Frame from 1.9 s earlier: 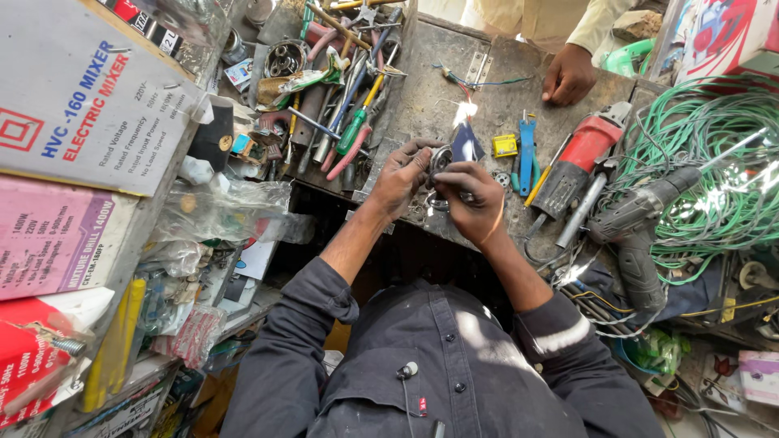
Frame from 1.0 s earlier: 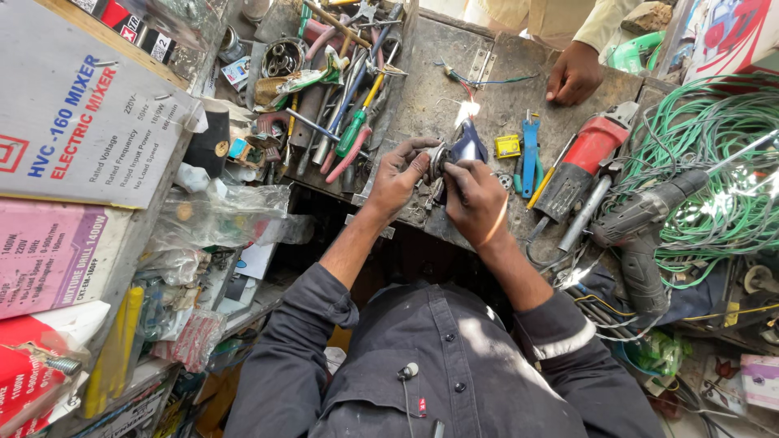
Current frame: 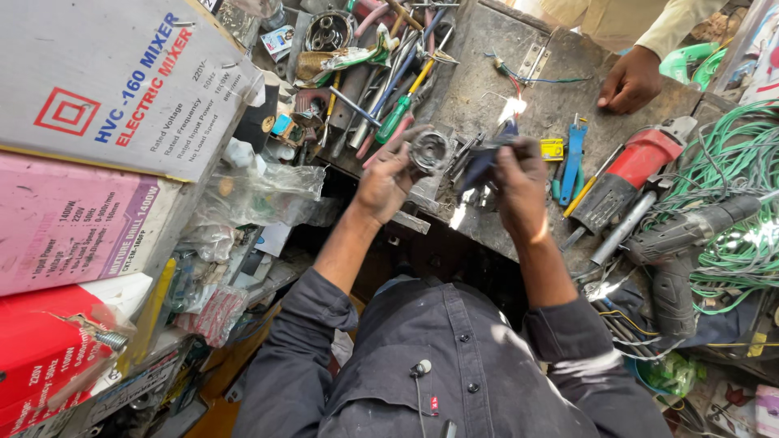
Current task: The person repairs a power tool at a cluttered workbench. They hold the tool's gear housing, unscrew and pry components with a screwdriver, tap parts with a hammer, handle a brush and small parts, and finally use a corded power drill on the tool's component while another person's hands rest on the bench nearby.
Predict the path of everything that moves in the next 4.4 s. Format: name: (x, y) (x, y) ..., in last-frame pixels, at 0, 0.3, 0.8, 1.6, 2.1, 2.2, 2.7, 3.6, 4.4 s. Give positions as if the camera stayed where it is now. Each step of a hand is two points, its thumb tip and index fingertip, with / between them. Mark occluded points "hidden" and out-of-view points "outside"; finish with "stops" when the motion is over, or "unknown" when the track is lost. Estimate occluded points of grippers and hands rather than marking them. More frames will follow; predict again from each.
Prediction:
round metal gear housing: (428, 151) (395, 154) (410, 152) (396, 142) (462, 146) (498, 149) (491, 99) (456, 113) (428, 158)
dark blue cloth rag: (483, 164) (461, 163) (456, 160) (486, 123) (489, 127) (466, 178) (458, 149) (493, 143) (465, 143)
left hand: (406, 145)/(424, 129) (374, 146)/(394, 130) (411, 169)/(417, 130) (410, 164)/(406, 122) (462, 176)/(472, 128) (491, 175)/(510, 133) (493, 124)/(503, 91) (464, 155)/(474, 95) (429, 183)/(435, 141)
right hand: (495, 153)/(499, 146) (490, 168)/(491, 149) (507, 150)/(509, 145) (560, 83)/(550, 92) (516, 113)/(510, 117) (521, 124)/(517, 122) (542, 282)/(532, 267) (541, 272)/(531, 263) (444, 176)/(453, 162)

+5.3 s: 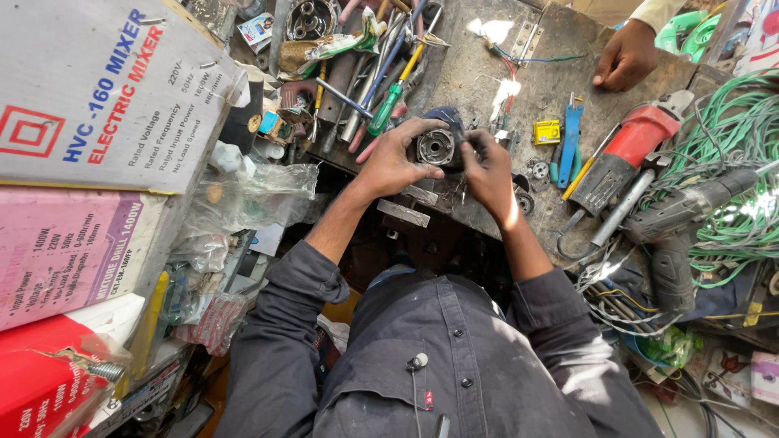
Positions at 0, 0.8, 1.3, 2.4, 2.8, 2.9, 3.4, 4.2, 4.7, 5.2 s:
round metal gear housing: (435, 146) (446, 164) (437, 150) (430, 138) (437, 136) (438, 134) (435, 127) (442, 129) (455, 130) (498, 138)
dark blue cloth rag: (448, 122) (425, 139) (436, 179) (451, 162) (455, 162) (455, 160) (461, 151) (466, 150) (473, 155) (496, 168)
gray power drill: (676, 219) (676, 219) (676, 219) (680, 217) (752, 301) (699, 296) (553, 270) (565, 267) (585, 273) (619, 278)
left hand: (441, 180)/(445, 126) (385, 118)/(387, 83) (409, 121)/(449, 108) (423, 112)/(439, 121) (427, 101)/(444, 116) (429, 98)/(446, 113) (429, 98)/(444, 109) (439, 104)/(448, 112) (452, 106)/(461, 115) (502, 104)/(509, 116)
right hand: (462, 143)/(461, 136) (462, 180)/(452, 146) (449, 160)/(447, 125) (655, 239)/(713, 224) (695, 296)/(716, 272) (642, 303)/(653, 278) (528, 288)/(533, 268) (536, 285)/(541, 262) (553, 292)/(556, 268) (596, 298)/(591, 273)

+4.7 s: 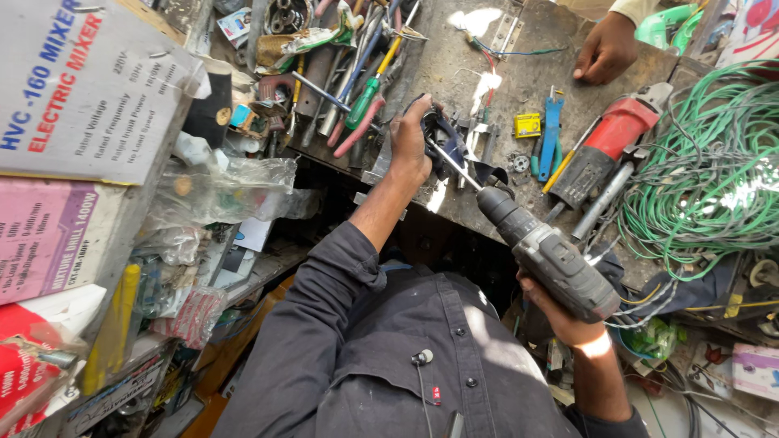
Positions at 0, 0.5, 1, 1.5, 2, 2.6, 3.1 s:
round metal gear housing: (431, 123) (477, 131) (483, 135) (466, 115) (449, 95) (428, 109) (425, 117)
dark blue cloth rag: (449, 148) (476, 162) (475, 165) (482, 169) (442, 127) (432, 138) (428, 146)
gray power drill: (560, 265) (610, 274) (615, 261) (619, 273) (619, 273) (584, 249) (562, 240)
left hand: (427, 99)/(437, 108) (480, 97)/(488, 109) (496, 110)/(495, 126) (517, 125)/(508, 139) (471, 66)/(463, 85) (425, 71)/(443, 89) (420, 79)/(439, 98)
right hand: (526, 284)/(529, 261) (570, 290)/(566, 265) (573, 275)/(573, 257) (576, 287)/(575, 268) (577, 287)/(578, 266) (547, 265)/(545, 242) (533, 256)/(531, 234)

